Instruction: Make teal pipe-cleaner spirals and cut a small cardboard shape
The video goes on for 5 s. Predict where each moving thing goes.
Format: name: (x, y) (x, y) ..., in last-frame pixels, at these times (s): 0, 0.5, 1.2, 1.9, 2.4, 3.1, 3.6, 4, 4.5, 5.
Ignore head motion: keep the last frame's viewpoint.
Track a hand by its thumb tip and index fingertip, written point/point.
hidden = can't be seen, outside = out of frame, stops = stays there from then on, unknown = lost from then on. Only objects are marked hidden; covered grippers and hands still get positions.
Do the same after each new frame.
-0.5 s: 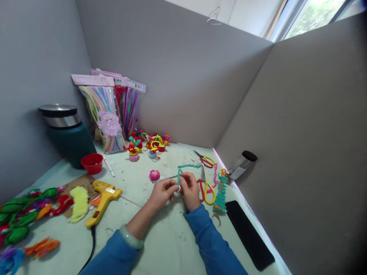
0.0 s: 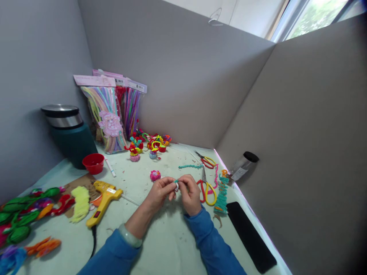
teal pipe cleaner: (177, 184) (176, 182) (175, 182) (176, 188) (180, 204) (187, 203) (188, 205) (186, 200) (180, 179) (175, 182)
left hand: (176, 184)/(177, 187) (178, 183)/(177, 183) (176, 181)/(174, 179) (171, 176)/(169, 178) (175, 181)/(174, 180) (177, 183)/(175, 181) (176, 183)/(174, 184) (173, 180)/(171, 181) (167, 175)/(166, 177) (169, 176)/(168, 176)
right hand: (182, 184)/(178, 184) (182, 181)/(178, 182) (179, 183)/(175, 183) (185, 185)/(183, 180) (174, 187)/(174, 184) (177, 184)/(178, 186) (176, 185)/(178, 187) (177, 186)/(176, 183) (187, 182)/(183, 182) (179, 184)/(177, 186)

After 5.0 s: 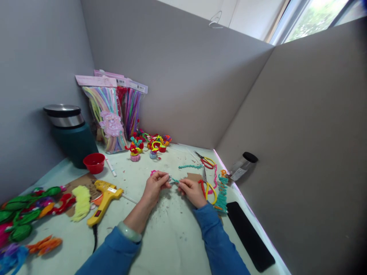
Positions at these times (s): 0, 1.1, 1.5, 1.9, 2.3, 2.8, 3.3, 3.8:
teal pipe cleaner: (175, 182) (174, 181) (175, 185) (181, 181) (180, 180) (183, 181) (176, 171) (174, 173)
left hand: (170, 176)/(168, 176) (174, 183)/(175, 180) (174, 185)/(178, 184) (172, 183)/(175, 183) (171, 178)/(170, 177) (174, 185)/(178, 184) (172, 181)/(173, 181) (173, 182)/(174, 182)
right hand: (179, 184)/(177, 185) (177, 187)/(175, 179) (179, 185)/(175, 187) (192, 178)/(191, 178) (194, 178)/(193, 178) (196, 177)/(195, 176) (184, 180)/(185, 177) (177, 186)/(177, 189)

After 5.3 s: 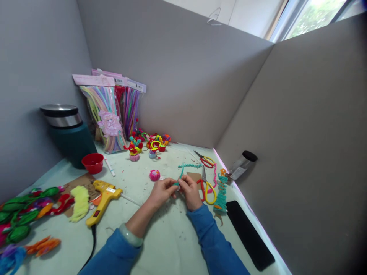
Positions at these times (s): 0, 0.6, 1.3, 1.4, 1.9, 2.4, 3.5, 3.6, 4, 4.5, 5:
teal pipe cleaner: (181, 176) (183, 174) (178, 183) (178, 183) (177, 183) (176, 182) (176, 179) (174, 182) stops
left hand: (179, 187)/(179, 187) (180, 186)/(179, 190) (178, 185)/(178, 187) (179, 186)/(179, 187) (178, 185)/(177, 186) (176, 181)/(175, 179) (169, 175)/(167, 177) (169, 175)/(167, 176) (169, 176)/(168, 177) (172, 178)/(170, 177) (172, 181)/(173, 182)
right hand: (179, 180)/(181, 183) (179, 180)/(180, 184) (182, 181)/(179, 180) (182, 181)/(179, 181) (181, 182)/(178, 184) (179, 183)/(176, 183) (185, 181)/(181, 180) (181, 183)/(177, 182) (173, 187)/(172, 187) (175, 186)/(173, 186) (175, 186)/(174, 181)

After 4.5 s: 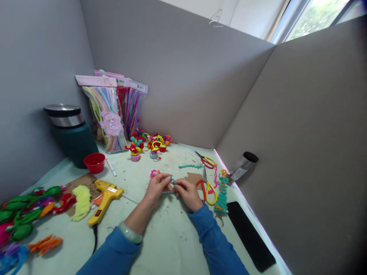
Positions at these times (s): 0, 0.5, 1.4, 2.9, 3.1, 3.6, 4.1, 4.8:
teal pipe cleaner: (174, 182) (174, 181) (190, 181) (181, 173) (181, 173) (179, 178) (179, 183) (177, 182)
left hand: (172, 178)/(171, 177) (173, 181)/(174, 182) (178, 188)/(181, 190) (179, 186)/(179, 188) (179, 186)/(179, 187) (179, 186)/(178, 189) (179, 184)/(179, 185) (178, 184)/(175, 185)
right hand: (176, 186)/(173, 186) (176, 186)/(175, 181) (201, 173)/(201, 173) (180, 180)/(182, 183) (180, 180)/(182, 182) (181, 180)/(181, 178) (183, 181)/(181, 182) (181, 182)/(181, 185)

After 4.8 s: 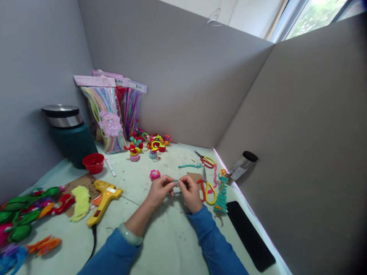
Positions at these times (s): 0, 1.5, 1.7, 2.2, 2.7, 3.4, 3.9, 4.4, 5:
teal pipe cleaner: (176, 182) (175, 181) (174, 181) (173, 181) (175, 186) (175, 175) (173, 175) (178, 173) (182, 172)
left hand: (177, 184)/(175, 185) (171, 178)/(170, 178) (171, 178)/(170, 177) (174, 179)/(173, 179) (173, 183)/(175, 185) (173, 182)/(174, 183) (175, 182)/(175, 182) (173, 182)/(175, 184) (175, 185)/(177, 184)
right hand: (180, 182)/(180, 185) (182, 183)/(181, 184) (178, 184)/(179, 184) (176, 184)/(177, 185) (177, 184)/(175, 183) (191, 176)/(190, 173) (180, 182)/(179, 181) (179, 183)/(177, 184) (180, 181)/(182, 184)

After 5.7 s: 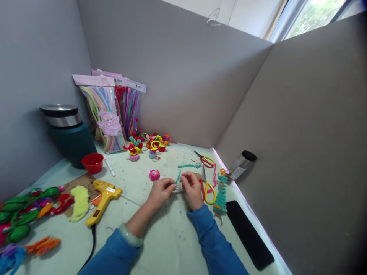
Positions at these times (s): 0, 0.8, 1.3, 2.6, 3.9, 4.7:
teal pipe cleaner: (178, 178) (177, 194) (176, 196) (173, 180) (172, 176) (176, 173)
left hand: (177, 185)/(177, 188) (176, 180)/(174, 180) (174, 179)/(172, 180) (172, 177)/(172, 175) (173, 184)/(175, 187) (177, 186)/(178, 189)
right hand: (182, 177)/(182, 177) (178, 183)/(176, 186) (176, 183)/(175, 182) (177, 184)/(175, 187) (185, 178)/(184, 172) (177, 183)/(179, 183)

